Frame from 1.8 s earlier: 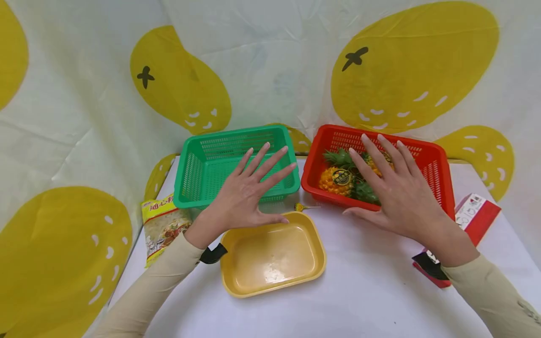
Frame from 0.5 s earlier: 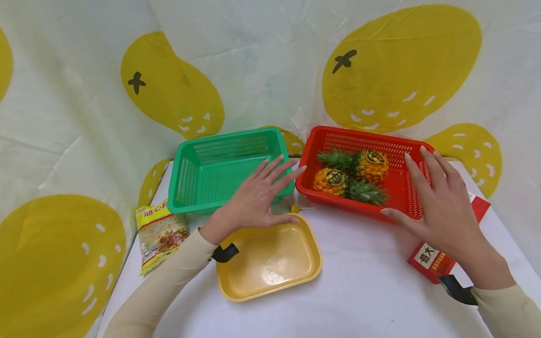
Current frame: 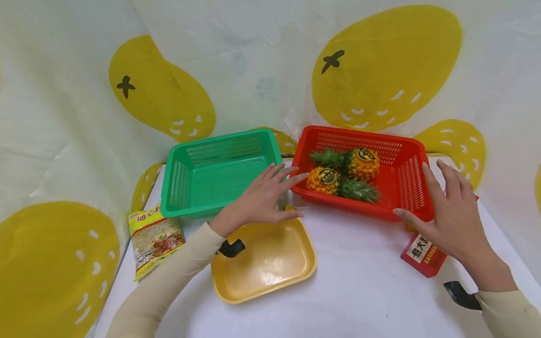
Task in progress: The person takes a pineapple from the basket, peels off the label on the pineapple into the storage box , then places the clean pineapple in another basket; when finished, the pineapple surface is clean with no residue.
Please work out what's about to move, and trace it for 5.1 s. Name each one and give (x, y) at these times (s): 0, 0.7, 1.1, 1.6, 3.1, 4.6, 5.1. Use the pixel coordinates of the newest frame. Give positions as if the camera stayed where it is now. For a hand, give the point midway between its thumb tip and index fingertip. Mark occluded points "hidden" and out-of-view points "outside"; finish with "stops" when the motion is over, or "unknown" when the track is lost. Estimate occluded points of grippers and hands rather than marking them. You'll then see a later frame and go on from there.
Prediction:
left hand: (312, 194) (330, 175) (339, 170) (339, 175) (338, 182) (336, 175) (340, 174)

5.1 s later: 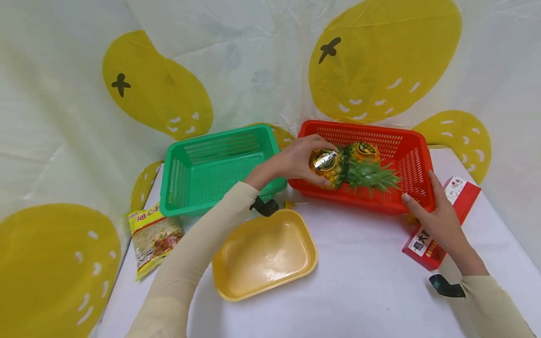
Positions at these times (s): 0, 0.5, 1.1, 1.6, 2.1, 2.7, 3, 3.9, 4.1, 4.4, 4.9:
small pineapple: (333, 168) (344, 194) (349, 228) (351, 238) stops
round black and gold label: (325, 161) (335, 184) (340, 218) (343, 228) (347, 230) stops
left hand: (339, 169) (349, 193) (354, 228) (355, 237) stops
right hand: (425, 186) (425, 186) (426, 186) (426, 186) (425, 186) (426, 187) (430, 184) (376, 229) (371, 232) (367, 233) (365, 239)

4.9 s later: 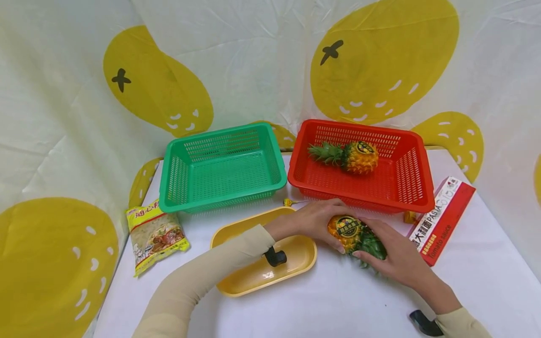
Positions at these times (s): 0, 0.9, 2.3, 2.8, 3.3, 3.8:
round black and gold label: (348, 226) (347, 229) (324, 218) (293, 226) (293, 240) (291, 242)
left hand: (357, 236) (357, 235) (328, 215) (295, 223) (292, 239) (289, 236)

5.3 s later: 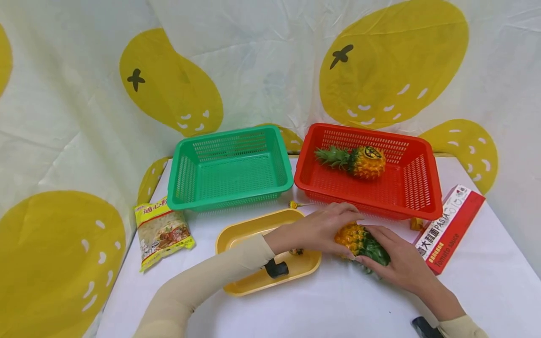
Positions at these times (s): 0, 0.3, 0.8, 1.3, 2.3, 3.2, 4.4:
small pineapple: (354, 239) (356, 240) (357, 243) (358, 246) (357, 244) (356, 244) (341, 218)
left hand: (367, 239) (370, 242) (365, 246) (366, 246) (367, 246) (367, 248) (349, 221)
right hand: (368, 244) (368, 244) (370, 241) (410, 205) (425, 189) stops

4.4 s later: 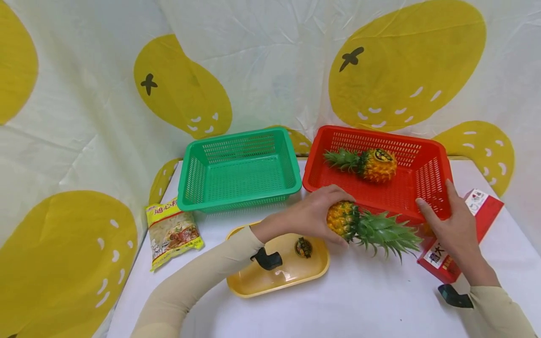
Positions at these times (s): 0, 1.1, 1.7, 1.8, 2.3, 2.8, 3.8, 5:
small pineapple: (350, 222) (272, 168) (248, 154) (245, 155) (246, 156) (246, 159) (246, 160) (241, 163)
left hand: (358, 224) (281, 168) (256, 155) (253, 154) (252, 155) (251, 158) (258, 156) (346, 152)

